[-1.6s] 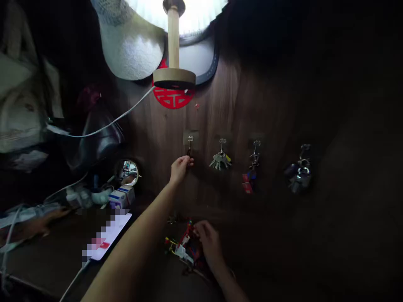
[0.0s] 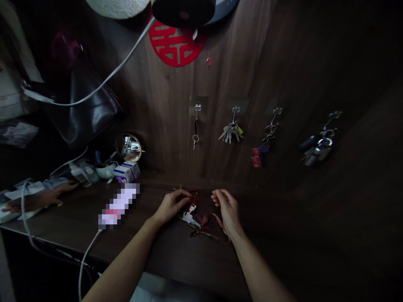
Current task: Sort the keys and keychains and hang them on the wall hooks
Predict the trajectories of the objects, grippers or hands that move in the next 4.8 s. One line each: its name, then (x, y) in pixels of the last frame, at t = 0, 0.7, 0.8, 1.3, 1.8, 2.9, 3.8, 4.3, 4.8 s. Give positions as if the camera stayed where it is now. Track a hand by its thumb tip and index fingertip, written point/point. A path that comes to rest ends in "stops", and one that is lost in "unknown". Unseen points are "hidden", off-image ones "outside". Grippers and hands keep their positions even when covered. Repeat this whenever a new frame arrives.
silver keys on red cord loop: (191, 213) (187, 198) (186, 199) (184, 200) (187, 203) (198, 202) (197, 193) (197, 192) (201, 193)
left hand: (190, 198)/(192, 197) (187, 201)/(191, 200) (186, 199)/(189, 198) (183, 189)/(182, 187) (188, 192)/(187, 190) (195, 203)/(202, 201) (196, 204)/(198, 194) (192, 196)/(199, 197) (203, 196)/(202, 198)
right hand: (217, 190)/(214, 194) (212, 196)/(211, 200) (210, 200)/(208, 203) (198, 210)/(193, 211) (194, 204)/(191, 196) (211, 192)/(211, 183) (210, 196)/(212, 180) (210, 194)/(212, 180) (211, 196)/(209, 182)

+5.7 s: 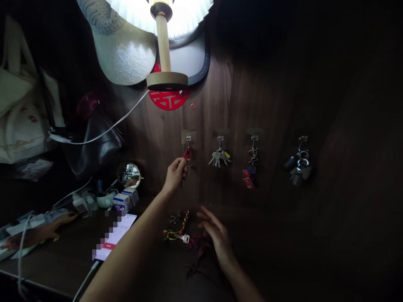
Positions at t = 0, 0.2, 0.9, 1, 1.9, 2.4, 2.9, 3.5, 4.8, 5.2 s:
single silver key on thin red cord: (186, 239) (186, 239) (186, 239) (186, 239) (186, 239) (186, 239) (192, 233) (191, 224) (193, 230) (195, 233)
left hand: (187, 159)/(189, 163) (188, 152)/(191, 154) (183, 172)/(187, 176) (181, 176)/(184, 180) (182, 223)/(185, 222) (181, 226)/(185, 227) (192, 244)/(194, 233) (188, 227)/(191, 221) (190, 236)/(192, 226) (191, 238)/(195, 226)
right hand: (205, 221)/(202, 208) (205, 220)/(203, 209) (206, 220)/(203, 208) (206, 220)/(203, 208) (206, 221)/(202, 219) (200, 238)/(194, 239) (196, 230)/(194, 232) (202, 219)/(202, 216) (202, 220)/(201, 219) (202, 221)/(199, 218)

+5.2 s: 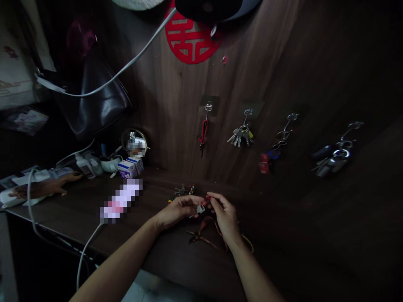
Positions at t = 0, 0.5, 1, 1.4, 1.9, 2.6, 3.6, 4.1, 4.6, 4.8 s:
single silver key on thin red cord: (202, 207) (200, 204) (194, 189) (200, 150) (206, 125) (203, 135) (204, 131) stops
keys on multicolored braided cord: (184, 192) (184, 192) (184, 192) (184, 192) (184, 192) (184, 192) (184, 192) (184, 192) (185, 202) (186, 208)
left hand: (199, 213)/(204, 202) (201, 211)/(202, 208) (198, 189)/(195, 194) (206, 148)/(203, 153) (210, 122)/(209, 126) (206, 137)/(204, 139) (184, 184)/(184, 183) (182, 196)/(185, 187) (182, 187)/(183, 191) (186, 185)/(188, 190)
right hand: (212, 198)/(207, 194) (207, 203)/(202, 201) (213, 198)/(209, 195) (211, 199)/(207, 197) stops

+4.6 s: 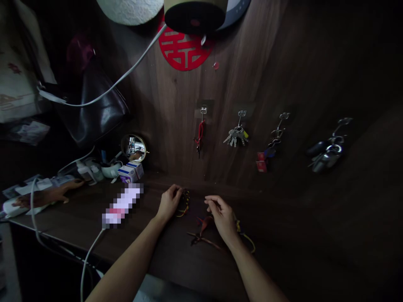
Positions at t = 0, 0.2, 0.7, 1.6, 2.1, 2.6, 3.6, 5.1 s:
keys on multicolored braided cord: (184, 203) (184, 208) (194, 203) (197, 201) (200, 204) (200, 200) (199, 206) (214, 178)
left hand: (182, 189)/(183, 193) (185, 187)/(187, 192) (197, 202)/(199, 189) (202, 208)/(197, 200) (203, 209)/(205, 201) (195, 196)/(203, 196) (194, 197)/(206, 198) (212, 143)/(211, 151)
right hand: (210, 200)/(206, 199) (209, 200)/(205, 199) (205, 202)/(204, 201) (205, 202)/(205, 201) (208, 201)/(208, 200) (211, 198)/(211, 198) (197, 212)/(196, 198) (213, 197)/(213, 190)

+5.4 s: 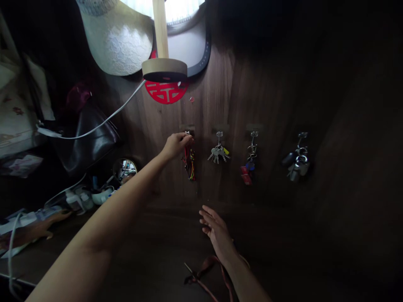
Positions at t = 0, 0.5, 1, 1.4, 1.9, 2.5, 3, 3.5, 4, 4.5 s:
key on brown lanyard: (210, 271) (210, 271) (210, 271) (210, 271) (210, 271) (209, 268) (202, 235) (186, 216) (179, 219) (178, 212)
left hand: (191, 137)/(191, 142) (176, 148)/(178, 153) (184, 168)/(184, 171) (184, 190)/(185, 193) (179, 213)/(180, 216) (209, 290)/(213, 262) (201, 240)/(201, 241) (188, 219)/(187, 219) (181, 212)/(180, 207) (177, 206)/(177, 203)
right hand: (204, 214)/(204, 208) (203, 214)/(202, 209) (202, 216)/(201, 211) (202, 216)/(201, 211) (208, 213)/(209, 209) (243, 208)/(244, 205) (238, 207)/(239, 205) (206, 215)/(204, 215) (183, 232)/(183, 233) (187, 230)/(190, 231)

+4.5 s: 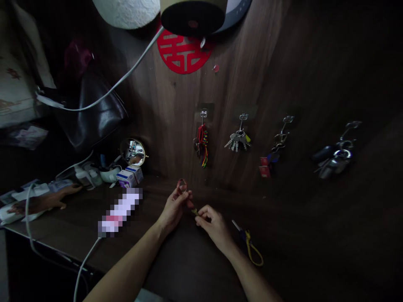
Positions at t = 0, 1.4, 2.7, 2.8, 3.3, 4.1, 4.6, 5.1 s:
key on brown lanyard: (188, 198) (199, 137) (199, 141) stops
blue key with yellow loop: (248, 243) (248, 243) (248, 243) (248, 243) (249, 242) (214, 222) (208, 214) (204, 208)
left hand: (188, 193)/(187, 189) (205, 121)/(204, 124) (193, 200)/(195, 200) (192, 205)/(194, 203) (189, 207)/(189, 205) (195, 212)/(199, 211) (207, 230)/(208, 212) (195, 203)/(197, 210)
right hand: (196, 217)/(199, 218) (205, 207)/(206, 212) (206, 208)/(208, 212) (209, 207)/(210, 211) (235, 218)/(240, 222) (212, 213)/(213, 211) (213, 207)/(214, 203) (214, 205)/(216, 204)

